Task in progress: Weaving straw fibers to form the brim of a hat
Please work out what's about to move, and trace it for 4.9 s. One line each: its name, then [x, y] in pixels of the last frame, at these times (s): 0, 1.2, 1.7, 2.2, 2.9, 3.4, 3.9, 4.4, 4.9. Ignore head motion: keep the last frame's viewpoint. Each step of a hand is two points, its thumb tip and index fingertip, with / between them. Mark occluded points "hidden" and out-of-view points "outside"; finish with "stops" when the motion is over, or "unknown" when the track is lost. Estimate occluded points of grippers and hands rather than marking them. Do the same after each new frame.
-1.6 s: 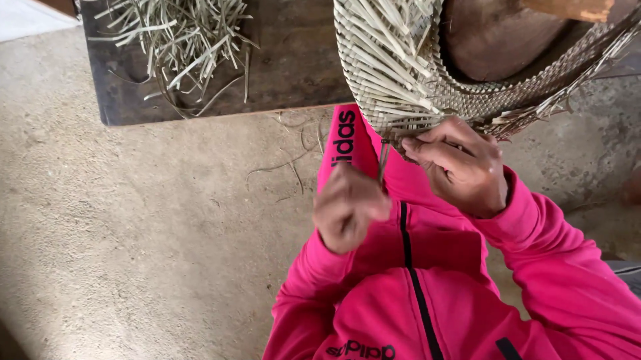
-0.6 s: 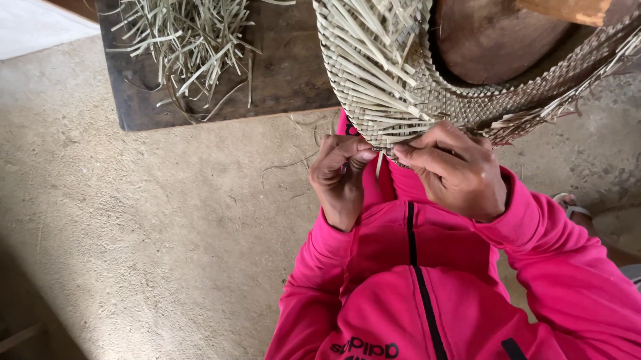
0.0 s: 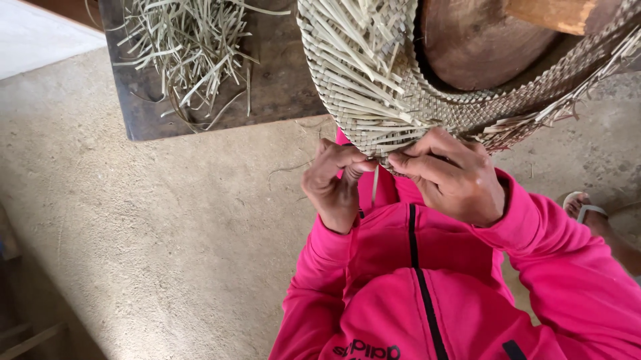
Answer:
woven straw hat: [461, 60] [472, 54] [474, 54] [471, 49] [447, 50] [436, 52] [438, 50] [441, 47] [435, 50]
left hand: [369, 160]/[372, 161] [371, 155]/[361, 159] [348, 181]/[317, 127] [373, 157]/[320, 148] [346, 148]/[328, 142] [352, 158]/[337, 143] [363, 153]/[344, 143] [356, 153]/[343, 138] [359, 157]/[347, 135]
right hand: [400, 161]/[394, 165] [416, 157]/[390, 161] [425, 158]/[393, 151] [403, 165]/[395, 168] [446, 178]/[453, 186] [398, 150]/[372, 145] [384, 153]/[366, 150] [392, 158]/[367, 154] [380, 147]/[358, 152]

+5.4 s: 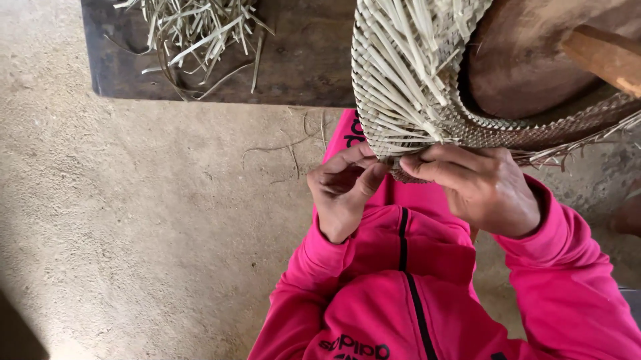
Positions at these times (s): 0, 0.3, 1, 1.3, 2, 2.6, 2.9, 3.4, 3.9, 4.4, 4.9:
woven straw hat: [501, 72] [504, 75] [510, 77] [505, 76] [504, 78] [507, 77] [509, 75] [514, 80] [510, 77] [514, 77] outside
left hand: [383, 167]/[380, 148] [380, 166]/[374, 152] [385, 166]/[379, 158] [396, 173]/[387, 161] [386, 170]/[383, 160] [392, 168]/[391, 156] [372, 185]/[386, 172] [385, 207]/[382, 191] [378, 162]/[380, 165] [346, 142]/[374, 164] [369, 159]/[369, 160]
right hand: [449, 161]/[404, 161] [428, 181]/[400, 165] [431, 168]/[407, 168] [426, 172]/[407, 175] [425, 167]/[417, 165] [425, 172]/[407, 174] [424, 165]/[407, 169] [423, 167]/[409, 171] [421, 165]/[411, 173] [408, 171]/[406, 164] [443, 165]/[429, 160]

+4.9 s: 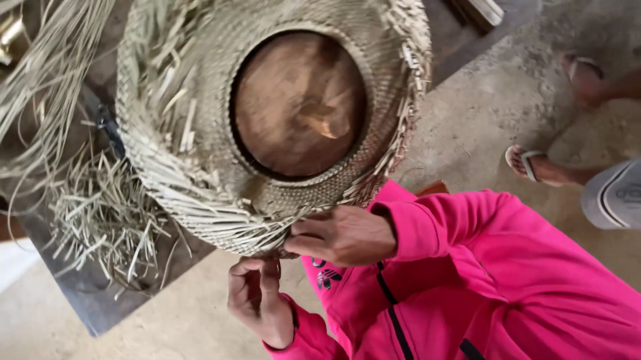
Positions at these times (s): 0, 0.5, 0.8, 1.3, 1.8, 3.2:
woven straw hat: [275, 112] [286, 102] [281, 106] [278, 102] [311, 124] [316, 128]
left hand: [265, 266]/[264, 267] [259, 263]/[220, 262] [256, 275]/[249, 267] [285, 261]/[278, 260] [292, 245]/[294, 246] [274, 242]/[269, 237]
right hand: [308, 239]/[292, 245] [314, 250]/[290, 245] [313, 250]/[289, 246] [314, 252]/[294, 247] [317, 245]/[284, 242] [384, 186]/[390, 154]

